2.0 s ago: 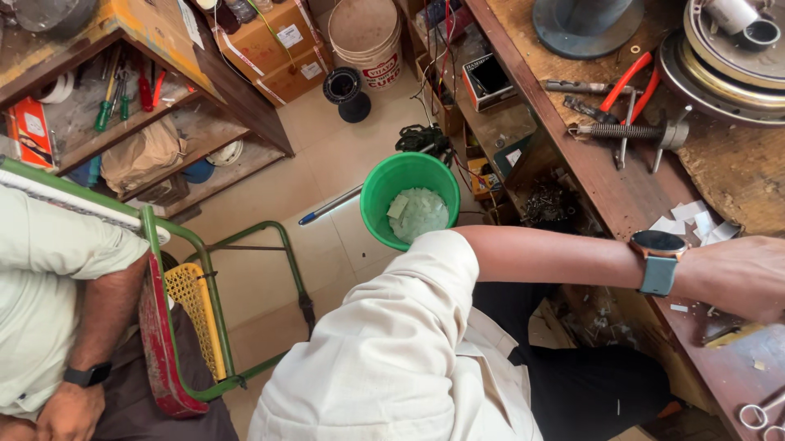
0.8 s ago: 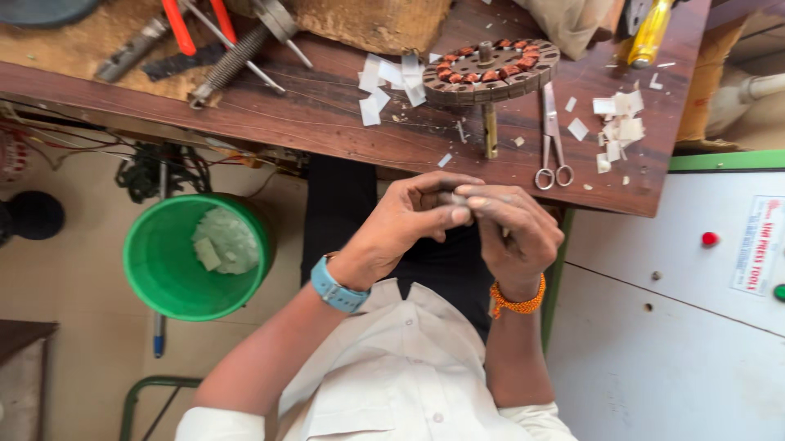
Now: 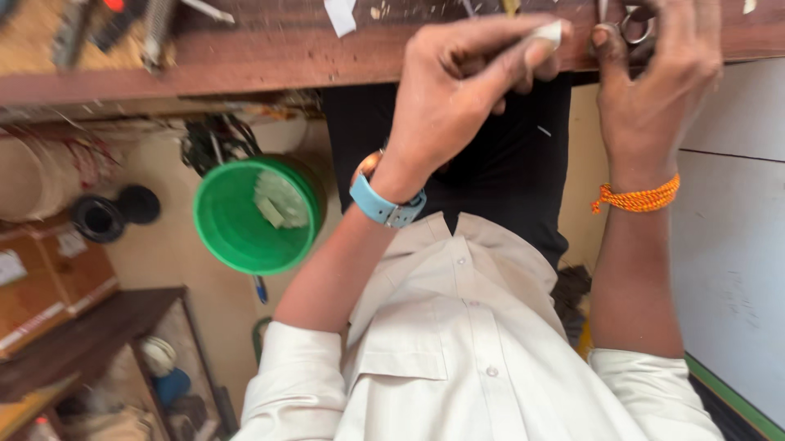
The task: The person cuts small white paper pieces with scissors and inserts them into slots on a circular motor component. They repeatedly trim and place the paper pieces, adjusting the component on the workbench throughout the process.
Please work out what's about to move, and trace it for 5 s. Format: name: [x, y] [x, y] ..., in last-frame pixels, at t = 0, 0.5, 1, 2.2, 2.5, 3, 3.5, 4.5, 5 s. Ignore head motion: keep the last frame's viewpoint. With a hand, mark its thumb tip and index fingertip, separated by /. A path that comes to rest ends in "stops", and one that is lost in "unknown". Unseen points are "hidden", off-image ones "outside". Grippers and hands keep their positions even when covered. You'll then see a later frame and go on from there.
steel scissors: [623, 10] [585, 27] [587, 168] [583, 164] [563, 158] [552, 128] [550, 142] hidden hidden
small white paper piece: [548, 34] [569, 95] [583, 100] [575, 98] [556, 90] [560, 68] [571, 86] [387, 125] [410, 131]
left hand: [531, 46]/[543, 28] [553, 100]/[572, 79] [574, 97]/[580, 85] [570, 94]/[570, 93] [547, 88]/[548, 86] [555, 64]/[556, 61] [566, 83]/[564, 79] [374, 131]/[384, 107] [356, 162]/[351, 135]
right hand: [593, 44]/[639, 18] [591, 99]/[631, 27] [573, 261]/[531, 194] [574, 250]/[546, 191] [561, 249]/[522, 188] [556, 225]/[512, 167] [548, 248]/[511, 177] unknown

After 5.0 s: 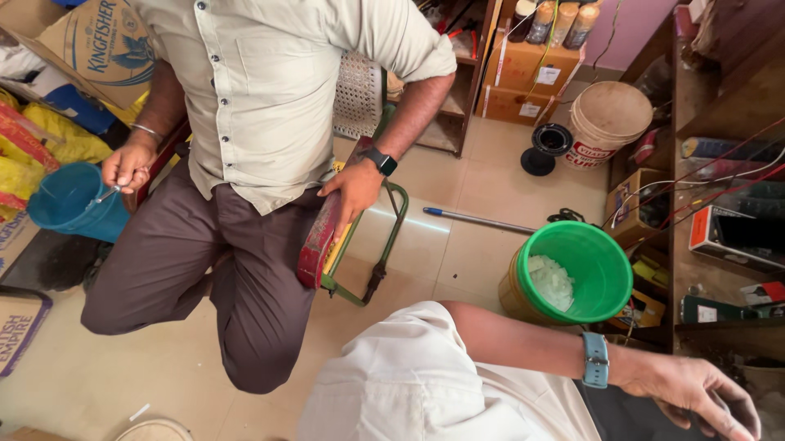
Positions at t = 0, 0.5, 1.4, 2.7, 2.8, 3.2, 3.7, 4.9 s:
left hand: [746, 437]/[761, 440] outside outside outside outside outside outside outside

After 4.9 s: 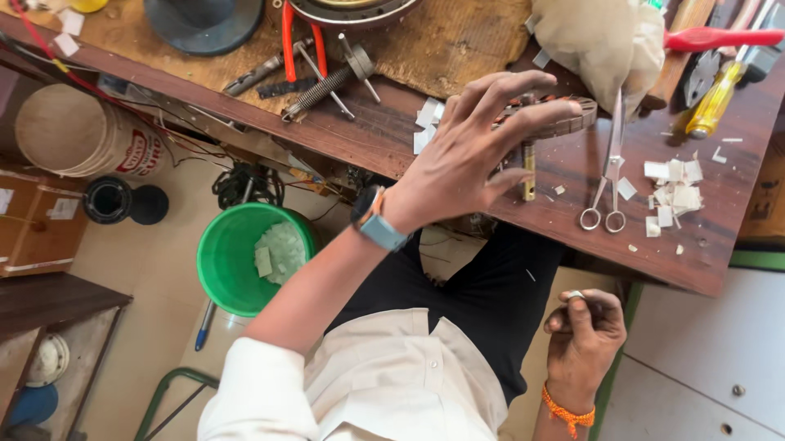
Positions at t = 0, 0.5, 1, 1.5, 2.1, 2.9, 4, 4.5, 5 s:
round motor stator with copper coils and shaft: [540, 118] [544, 113] [560, 145] [557, 160] [568, 172] [580, 156] [599, 155] stops
small white paper piece: [574, 295] [577, 306] [614, 298] [568, 197] [564, 206] [591, 194] [615, 174] stops
left hand: [526, 178]/[566, 110] [538, 130]/[554, 77] [561, 169]/[574, 126] [558, 183]/[585, 139] [560, 186]/[588, 161] [584, 173]/[588, 148] [598, 178]/[591, 152] [587, 182]/[586, 157] [582, 176]/[584, 158]
right hand: [574, 299]/[582, 296] [578, 309]/[584, 303] [613, 298]/[620, 301] [578, 186]/[587, 201] [571, 195]/[588, 209] [603, 182]/[617, 191] [625, 170]/[643, 172] [629, 179]/[637, 174] [632, 178]/[642, 173]

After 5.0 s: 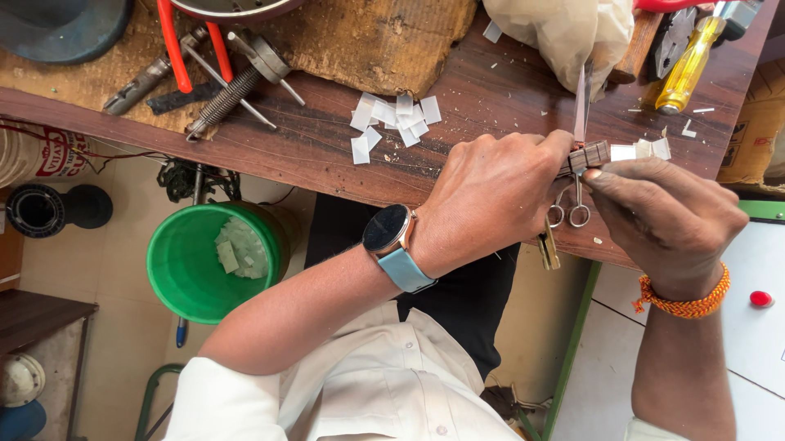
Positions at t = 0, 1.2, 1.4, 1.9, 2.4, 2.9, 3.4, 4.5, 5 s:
round motor stator with copper coils and shaft: [558, 162] [538, 134] [539, 126] [518, 139] [505, 171] [505, 188] [503, 192] [505, 192] [512, 193]
left hand: [540, 180]/[542, 161] [544, 155]/[539, 127] [546, 148]/[546, 121] [520, 156]/[547, 120] [487, 195]/[510, 146] [499, 209]/[506, 167] [501, 216]/[505, 175] [493, 213]/[504, 181] [507, 226]/[513, 186]
right hand: [593, 180]/[603, 177] [576, 175]/[571, 134] [580, 165]/[569, 131] [552, 166]/[565, 146] [509, 195]/[529, 142] [497, 215]/[531, 163] [499, 204]/[536, 173] [512, 209]/[543, 173] [529, 211]/[560, 181]

